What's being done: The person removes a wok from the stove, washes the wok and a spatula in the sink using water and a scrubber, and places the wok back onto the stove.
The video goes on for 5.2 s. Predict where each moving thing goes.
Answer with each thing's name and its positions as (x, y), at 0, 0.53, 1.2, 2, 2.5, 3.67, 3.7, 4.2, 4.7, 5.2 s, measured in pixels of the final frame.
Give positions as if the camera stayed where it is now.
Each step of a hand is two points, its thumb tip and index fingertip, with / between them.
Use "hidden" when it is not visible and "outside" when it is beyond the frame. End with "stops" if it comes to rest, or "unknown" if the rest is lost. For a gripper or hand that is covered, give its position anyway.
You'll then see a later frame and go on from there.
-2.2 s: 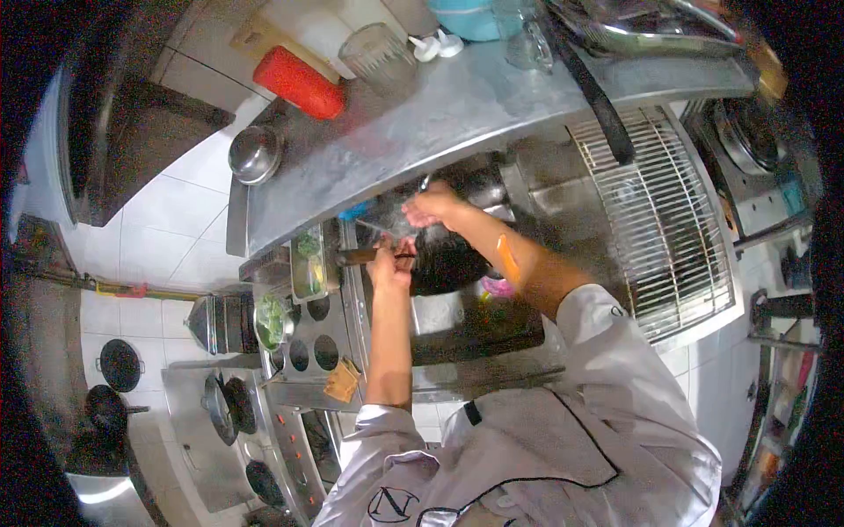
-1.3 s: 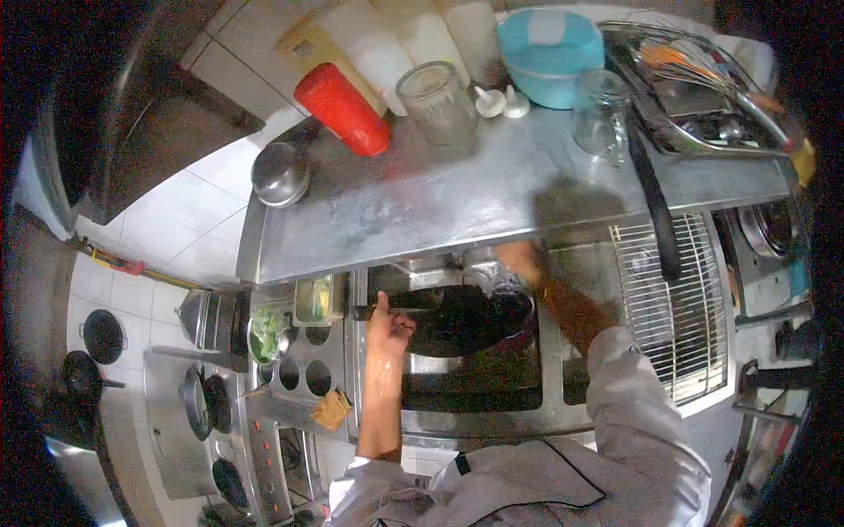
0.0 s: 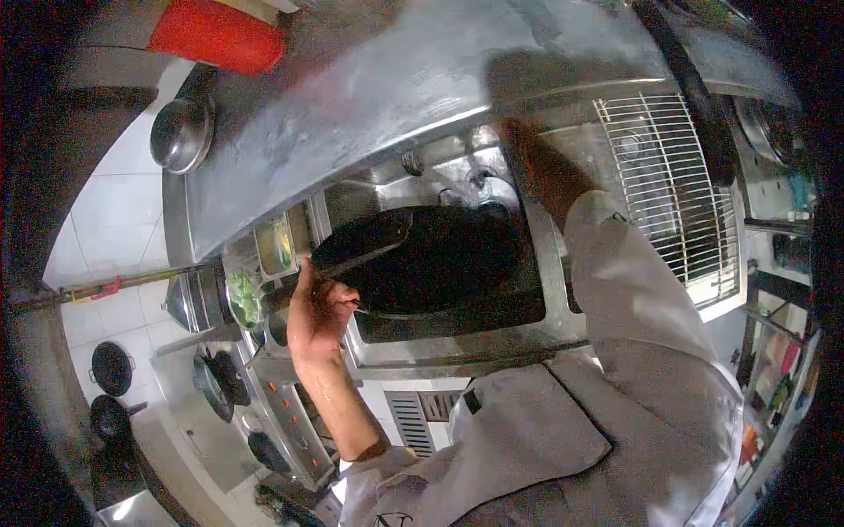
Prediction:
large black wok: (411, 261) (407, 285) (407, 290) (406, 289) (401, 289) (408, 288) (409, 288) (409, 288) (407, 286) (402, 286)
metal spatula with wooden handle: (353, 262) (356, 278) (355, 287) (354, 292) (354, 292) (360, 292) (360, 292) (361, 291) (359, 291) (354, 291)
left hand: (305, 256)/(319, 271) (310, 273)/(320, 288) (309, 283)/(317, 299) (315, 289)/(323, 301) stops
right hand: (475, 106)/(476, 103) (459, 167)/(455, 160) (442, 140)/(441, 136) (459, 111)/(462, 102) (453, 114)/(457, 103) (466, 145)/(457, 149) (463, 149)/(453, 154) (454, 148)/(445, 155) (454, 132)/(447, 139) (457, 115)/(452, 121)

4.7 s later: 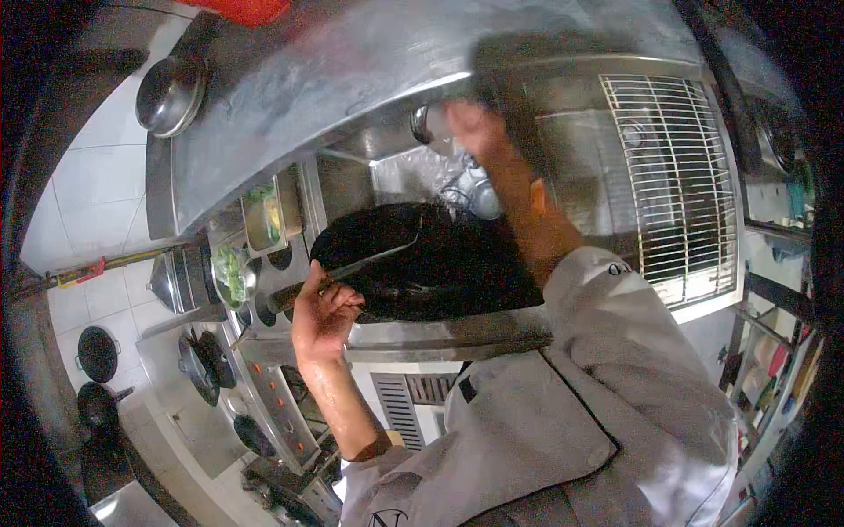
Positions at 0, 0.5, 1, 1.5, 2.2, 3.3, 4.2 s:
large black wok: (409, 262) (406, 262) (387, 262) (367, 283) (370, 331) (290, 487) outside
metal spatula with wooden handle: (356, 266) (354, 266) (333, 260) (308, 279) (254, 398) (309, 507) outside
left hand: (313, 262)/(322, 271) (308, 261)/(318, 273) (277, 258)/(289, 266) (231, 293)/(250, 297) (205, 460)/(220, 460) outside outside
right hand: (459, 106)/(451, 113) (464, 88)/(458, 94) (489, 100)/(492, 105) (466, 143)/(468, 153) (410, 203)/(414, 213) (220, 458)/(222, 452) outside

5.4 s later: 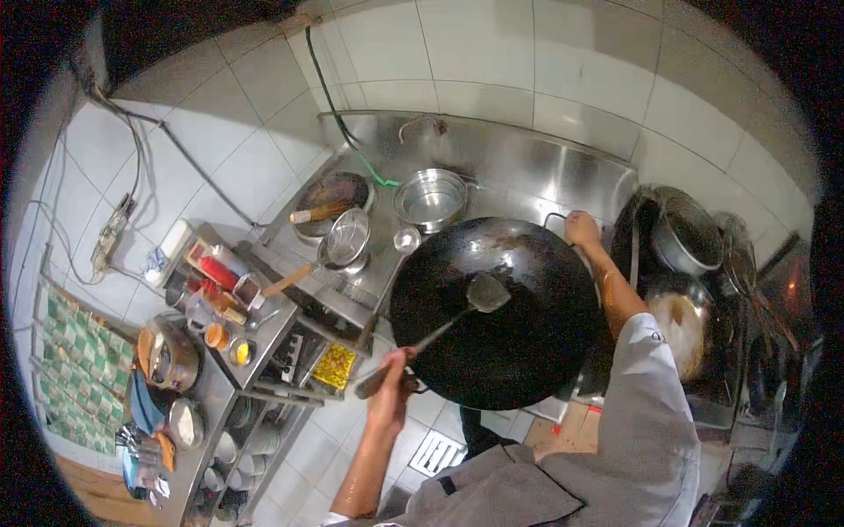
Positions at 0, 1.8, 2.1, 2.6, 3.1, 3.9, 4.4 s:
large black wok: (493, 312) (529, 273) (529, 273) (529, 273) (529, 273) (513, 271) (508, 269)
metal spatula with wooden handle: (438, 333) (490, 289) (490, 289) (490, 289) (490, 289) (483, 266) (487, 262)
dark bamboo wok brush: hidden (393, 218) (407, 273) (412, 315) (557, 372) (511, 150) (577, 202)
left hand: (399, 352)/(406, 352) (271, 413)/(278, 418) (272, 415)/(277, 421) (297, 394)/(301, 398) (430, 350)/(437, 309) (461, 274)/(461, 273) (463, 274)/(463, 276)
right hand: (568, 217)/(569, 219) (412, 252)/(430, 245) (422, 307)/(431, 303) (432, 354)/(442, 345) (563, 393)/(575, 387) (525, 176)/(522, 169) (589, 210)/(591, 209)

